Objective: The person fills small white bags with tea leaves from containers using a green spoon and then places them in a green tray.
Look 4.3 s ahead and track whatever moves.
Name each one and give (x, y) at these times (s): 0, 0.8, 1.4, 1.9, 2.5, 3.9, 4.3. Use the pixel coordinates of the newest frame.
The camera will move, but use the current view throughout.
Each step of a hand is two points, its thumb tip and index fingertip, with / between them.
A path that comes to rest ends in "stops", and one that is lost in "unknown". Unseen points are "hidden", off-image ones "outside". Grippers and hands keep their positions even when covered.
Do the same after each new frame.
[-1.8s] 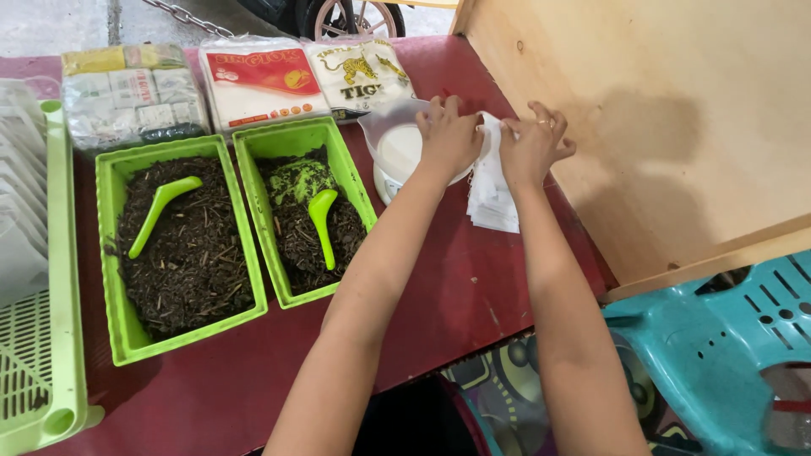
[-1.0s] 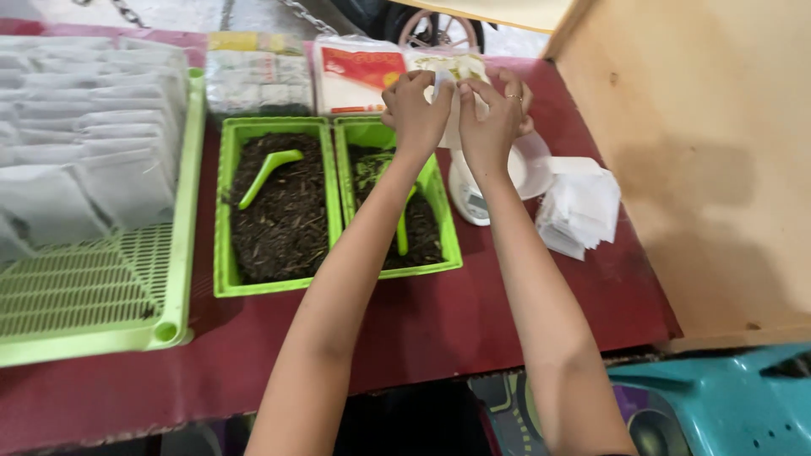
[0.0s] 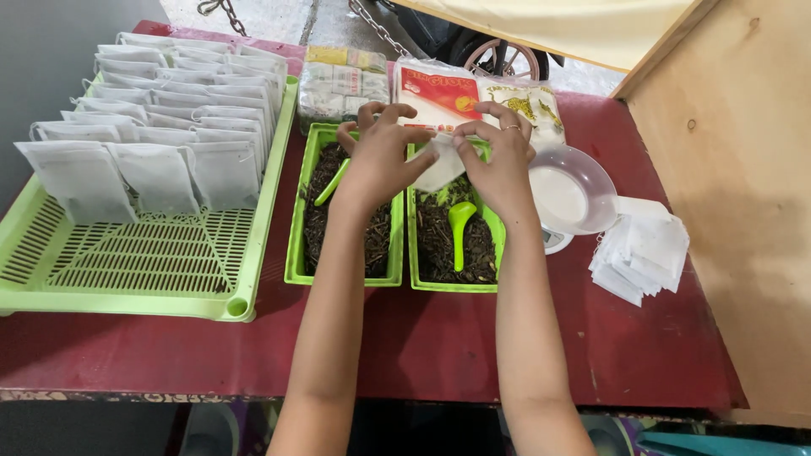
small white drawstring tea bag: (440, 162) (442, 173) (441, 189) (440, 188) (444, 185) (451, 140) (461, 134)
left hand: (432, 155)/(431, 145) (426, 162)/(413, 148) (432, 164)/(430, 163) (427, 166)/(427, 166) (456, 172)/(431, 159) (443, 145)/(434, 147) (434, 143)/(429, 144)
right hand: (460, 142)/(454, 140) (451, 160)/(458, 159) (467, 138)/(461, 158) (449, 161)/(450, 158) (476, 162)/(460, 150) (465, 157)/(460, 140) (477, 148)/(480, 143)

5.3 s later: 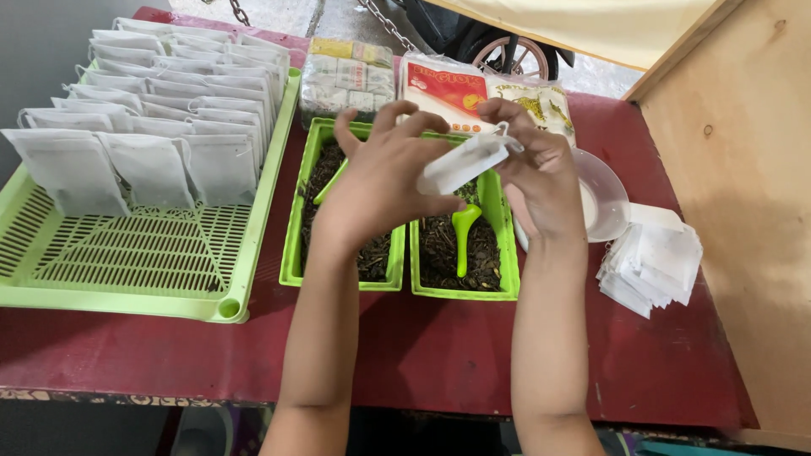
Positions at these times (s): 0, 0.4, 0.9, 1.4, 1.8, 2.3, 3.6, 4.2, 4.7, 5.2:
small white drawstring tea bag: (466, 162) (433, 151) (435, 154) (437, 157) (440, 155) (445, 159) (430, 164) (452, 171) (447, 159) (424, 152)
green plastic spoon: (461, 233) (461, 233) (460, 236) (457, 230) (478, 183) (478, 202) (517, 164) (523, 141) (516, 131) (485, 170)
left hand: (458, 207)/(455, 162) (400, 175)/(400, 154) (401, 180)/(402, 157) (401, 182)/(402, 159) (405, 182)/(406, 155) (410, 182)/(409, 158) (398, 187)/(388, 183) (439, 207)/(411, 203) (444, 198)/(411, 188) (414, 187)/(391, 177)
right hand: (486, 161)/(492, 144) (471, 184)/(468, 157) (471, 258)/(450, 266) (466, 259)/(448, 257) (490, 165)/(495, 159) (487, 191)/(486, 184) (563, 135)/(562, 142) (582, 127)/(562, 127) (588, 158)/(567, 133) (506, 156)/(508, 152)

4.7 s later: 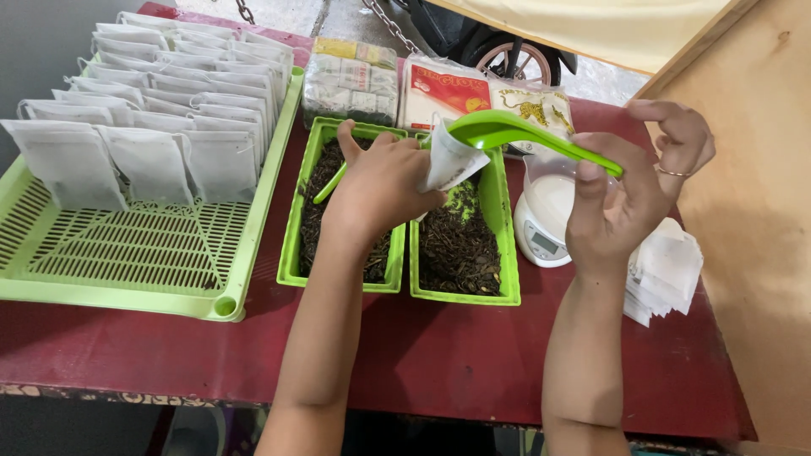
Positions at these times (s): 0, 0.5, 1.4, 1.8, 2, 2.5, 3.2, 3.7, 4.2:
small white drawstring tea bag: (450, 161) (427, 153) (438, 161) (438, 162) (440, 162) (435, 170) (446, 171) (435, 161) (439, 164)
green plastic spoon: (522, 132) (487, 172) (488, 208) (498, 192) (500, 187) (519, 168) (505, 135) (495, 177) (477, 224)
left hand: (446, 200)/(413, 189) (416, 188)/(393, 178) (423, 195)/(405, 180) (425, 196)/(405, 181) (426, 193)/(407, 180) (406, 190)/(395, 190) (442, 204)/(408, 195) (421, 191)/(404, 181) (424, 193)/(407, 182)
right hand: (595, 161)/(572, 136) (509, 159)/(511, 156) (498, 192)/(505, 192) (520, 175)/(519, 174) (522, 172)/(520, 172) (562, 144)/(560, 150) (564, 155)/(548, 135) (517, 172)/(514, 164) (518, 242)/(499, 217)

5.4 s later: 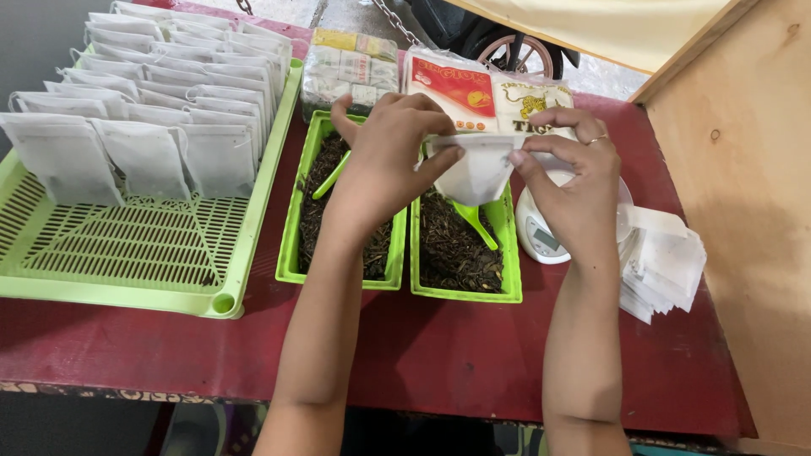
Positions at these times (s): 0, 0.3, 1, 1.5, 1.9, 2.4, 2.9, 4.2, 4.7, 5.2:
small white drawstring tea bag: (475, 167) (470, 178) (495, 136) (508, 120) (503, 124) (505, 127) (503, 135) (492, 181) (476, 189) (474, 189)
left hand: (454, 157)/(453, 148) (472, 163)/(476, 155) (470, 169)/(454, 158) (458, 175)/(450, 170) (461, 176)/(458, 175) (469, 181)/(451, 173) (468, 183)/(449, 176) (497, 183)/(487, 157) (470, 164)/(477, 157) (473, 164)/(481, 160)
right hand: (513, 151)/(521, 154) (497, 161)/(502, 164) (500, 174)/(501, 156) (498, 178)/(502, 176) (488, 182)/(491, 170) (489, 194)/(486, 177) (519, 158)/(516, 136) (496, 175)/(519, 165) (501, 170)/(495, 161) (495, 173)/(495, 162)

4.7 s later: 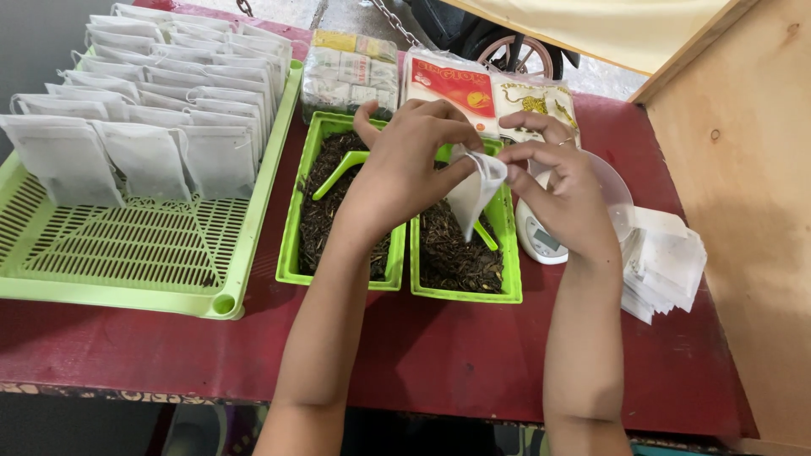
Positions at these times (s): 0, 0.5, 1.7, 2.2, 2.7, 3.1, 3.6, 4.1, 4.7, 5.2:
small white drawstring tea bag: (475, 189) (473, 189) (471, 180) (477, 180) (478, 170) (483, 170) (467, 153) (474, 157) stops
green plastic spoon: (480, 229) (480, 229) (480, 229) (480, 229) (480, 229) (480, 229) (480, 229) (474, 214) (461, 195) (459, 197)
left hand: (469, 164)/(477, 157) (472, 164)/(480, 160) (456, 158)/(460, 154) (464, 164)/(462, 159) (504, 224)/(481, 143) (455, 213)/(451, 185) (435, 187)/(419, 171) (442, 191)/(424, 176) stops
right hand: (501, 170)/(495, 161) (495, 173)/(494, 163) (489, 173)/(500, 152) (491, 169)/(506, 163) (501, 169)/(517, 158) (519, 165)/(530, 157) (479, 207)/(501, 201) (484, 243)/(499, 234) (496, 174)/(496, 170) (490, 164)/(487, 151)

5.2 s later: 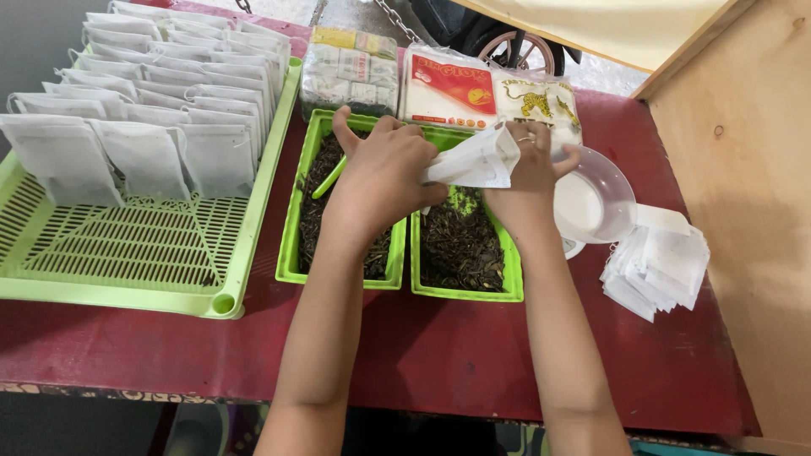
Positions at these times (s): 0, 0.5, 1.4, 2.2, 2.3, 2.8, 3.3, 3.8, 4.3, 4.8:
small white drawstring tea bag: (476, 161) (473, 166) (461, 171) (433, 158) (432, 158) (440, 172) (454, 168) (449, 157) stops
green plastic spoon: (459, 196) (457, 199) (465, 203) (524, 163) (529, 159) (540, 152) (526, 136) (557, 113) (493, 178) (477, 230)
left hand: (441, 192)/(424, 175) (443, 196)/(423, 178) (435, 197)/(411, 187) (400, 177)/(382, 173) (397, 178)/(384, 177) (386, 176)/(393, 185) (444, 202)/(409, 202) (447, 192)/(408, 192) (433, 187)/(406, 175) (434, 189)/(407, 180)
right hand: (491, 162)/(488, 149) (496, 183)/(495, 173) (498, 182)/(495, 178) (573, 140)/(570, 145) (585, 129)/(575, 128) (599, 121)/(591, 124) (586, 150)/(569, 129) (638, 140)/(621, 119) (524, 162)/(522, 156) (485, 238)/(488, 213)

